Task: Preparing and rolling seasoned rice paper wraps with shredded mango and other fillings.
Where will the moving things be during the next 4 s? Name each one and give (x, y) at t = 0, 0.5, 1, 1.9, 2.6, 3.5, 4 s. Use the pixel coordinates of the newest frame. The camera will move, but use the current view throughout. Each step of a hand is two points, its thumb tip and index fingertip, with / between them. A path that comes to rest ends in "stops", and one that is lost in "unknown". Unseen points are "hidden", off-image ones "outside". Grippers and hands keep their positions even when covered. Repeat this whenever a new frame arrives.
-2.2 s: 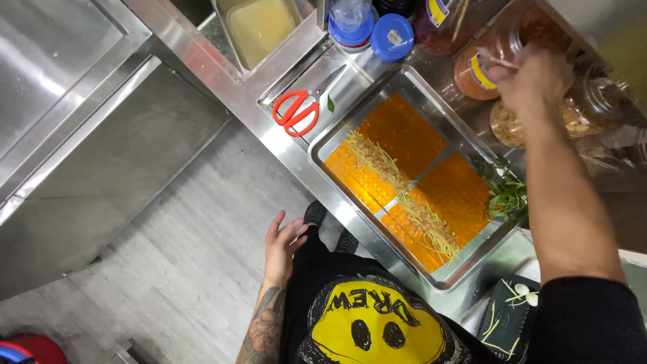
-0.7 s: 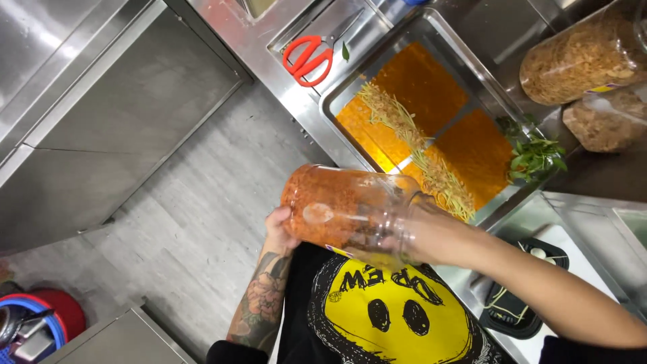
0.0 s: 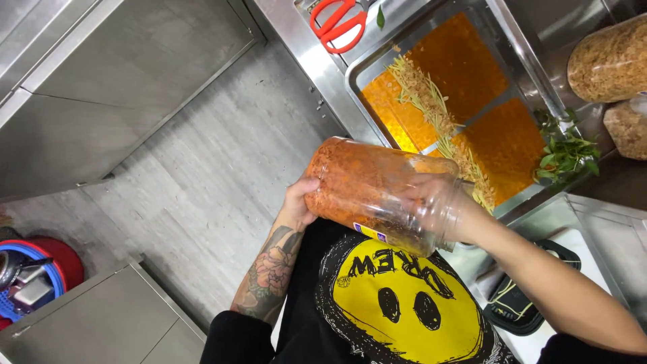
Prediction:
clear jar of orange seasoning: (379, 194) (356, 168) (337, 151) (331, 159) (333, 156) (339, 159) (345, 160)
white plastic spoon: (393, 186) (421, 174) (448, 99) (442, 79) (462, 99) (474, 122) (492, 151)
left hand: (316, 181)/(337, 156) (292, 169)/(313, 155) (280, 165)/(296, 146) (271, 174)/(287, 158) (272, 170)/(290, 152) (277, 170)/(295, 149) (284, 167)/(305, 149)
right hand: (408, 208)/(400, 199) (440, 184)/(431, 179) (468, 121)/(462, 114) (457, 99)/(455, 93) (472, 120)/(471, 114) (476, 145)/(474, 141) (492, 173)/(492, 168)

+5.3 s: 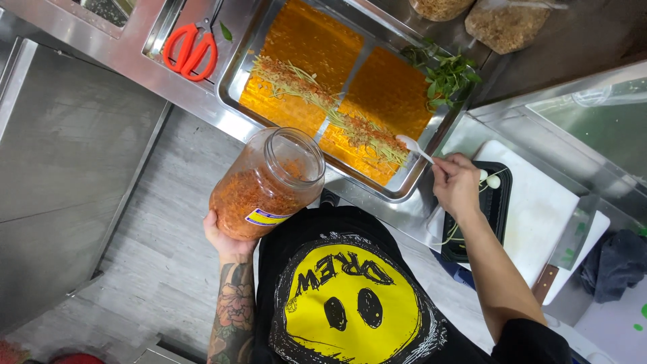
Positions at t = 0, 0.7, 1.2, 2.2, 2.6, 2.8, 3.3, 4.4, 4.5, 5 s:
clear jar of orange seasoning: (266, 185) (302, 153) outside stops
white plastic spoon: (416, 149) (328, 154) outside outside outside stops
clear jar of dark red jerky: outside outside outside outside (262, 111) (251, 131) (259, 160) (262, 149) (258, 147) (240, 147)
left hand: (209, 210)/(231, 183) (230, 163)/(258, 138) (226, 93)/(231, 74) (255, 126)/(253, 108) (154, 89)/(200, 60) (143, 110)/(190, 87) (142, 140)/(190, 102) (171, 121)/(213, 103) (163, 121)/(205, 97) (145, 130)/(189, 112)
right hand: (436, 166)/(434, 158) (350, 203)/(350, 158) (403, 18)/outside outside (293, 168)/(302, 155) (291, 196)/(280, 168) (316, 221)/(274, 192) (269, 159)/(266, 149) (270, 171)/(260, 157) (309, 115)/(306, 107)

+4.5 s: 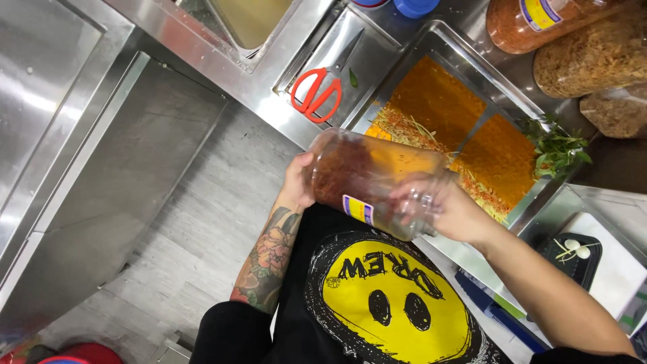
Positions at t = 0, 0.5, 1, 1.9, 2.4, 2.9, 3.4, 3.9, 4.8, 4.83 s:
clear jar of dark red jerky: (376, 184) (350, 174) (328, 187) (372, 196) (391, 208) (401, 208) (400, 205) (395, 204) (390, 192) (390, 192)
clump of red shredded jerky: hidden (445, 167) (409, 119) (424, 127) stops
left hand: (308, 153)/(337, 134) (280, 155)/(310, 141) (257, 184)/(285, 165) (297, 162)/(330, 147) (321, 168)/(351, 154) (329, 162)/(357, 154) (327, 159)/(356, 150) (325, 155)/(354, 153) (318, 151)/(348, 139) (318, 151)/(347, 139)
right hand: (404, 214)/(393, 198) (462, 173)/(459, 165) (409, 120)/(412, 114) (396, 226)/(370, 204) (387, 216)/(383, 210) (384, 227)/(375, 212) (382, 230)/(375, 222) (419, 233)/(407, 219) (476, 219)/(476, 201) (477, 218)/(476, 201)

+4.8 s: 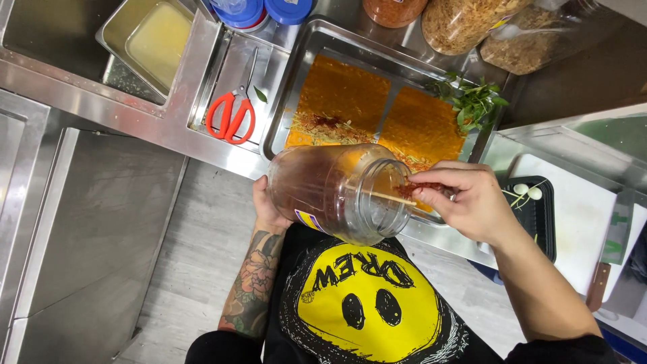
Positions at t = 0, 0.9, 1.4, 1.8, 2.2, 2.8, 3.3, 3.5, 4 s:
clear jar of dark red jerky: (339, 192) (296, 180) (329, 60) (351, 11) (365, 10) outside stops
clump of red shredded jerky: (328, 121) (328, 121) (328, 121) (328, 121) (328, 121) (345, 131) (335, 130) stops
clump of red shredded jerky: (412, 188) (401, 156) (413, 161) (422, 165) stops
left hand: (262, 173)/(293, 153) (227, 189)/(259, 167) (243, 89)/(280, 82) (235, 143)/(250, 137) (309, 153)/(302, 141) (320, 129)/(321, 124) (317, 128)/(318, 125) (313, 130)/(318, 118) (319, 129)/(320, 128)
right hand: (416, 194)/(411, 178) (410, 172)/(412, 148) (351, 121)/(368, 82) (356, 16)/outside (389, 26)/(389, 13) (355, 140)/(354, 132) (341, 134)/(337, 127) (342, 138)/(339, 130) (346, 140)/(343, 132)

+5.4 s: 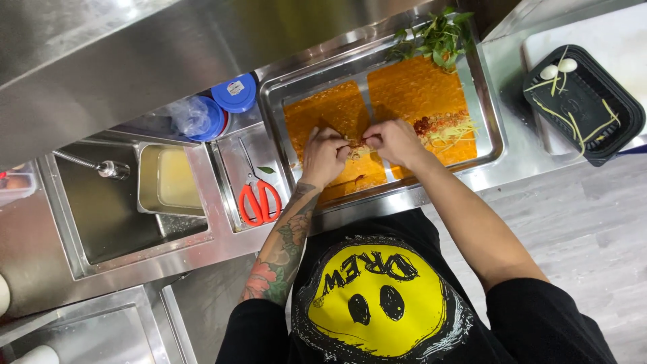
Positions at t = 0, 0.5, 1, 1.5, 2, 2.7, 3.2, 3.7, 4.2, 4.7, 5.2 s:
clump of red shredded jerky: (356, 144) (359, 143) (361, 143) (362, 146) (334, 146) (321, 152) (322, 152) (324, 148) (326, 152) (342, 146) (338, 148)
left hand: (348, 149)/(348, 145) (356, 147)/(355, 143) (357, 148)/(356, 146) (353, 150)/(353, 151) (315, 152)/(316, 146) (312, 154)/(313, 153) (310, 157)/(310, 152) (313, 153)/(315, 152) (313, 153)/(314, 152) (322, 151)/(325, 145) (320, 155)/(328, 143)
right hand: (369, 142)/(366, 137) (370, 140)/(364, 136) (371, 145)/(366, 138) (376, 142)/(371, 141) (355, 143)/(350, 138) (335, 154)/(324, 145) (339, 156)/(327, 144) (336, 147)/(330, 143) (348, 154)/(335, 144) (379, 138)/(360, 132) (365, 155)/(352, 137)

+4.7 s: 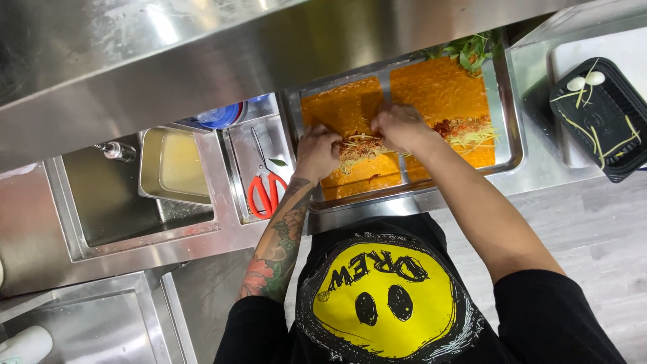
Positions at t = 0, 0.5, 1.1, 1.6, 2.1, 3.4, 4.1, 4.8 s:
clump of red shredded jerky: (356, 143) (352, 144) (334, 149) (351, 142) (344, 148) stops
clump of red shredded jerky: (444, 128) (444, 128) (444, 128) (438, 134) (433, 139) (436, 137) (435, 138) (465, 134)
left hand: (336, 146)/(340, 140) (334, 150)/(343, 138) (315, 153)/(324, 133) (325, 159)/(332, 137) (430, 153)/(423, 139) (423, 140)/(424, 138) (420, 147)/(421, 143) (459, 143)/(458, 124)
right hand: (396, 137)/(376, 129) (380, 154)/(369, 134) (354, 155)/(351, 149) (411, 129)/(403, 115) (443, 143)/(438, 134) (454, 144)/(445, 135) (453, 141)/(443, 138) (482, 135)/(474, 130)

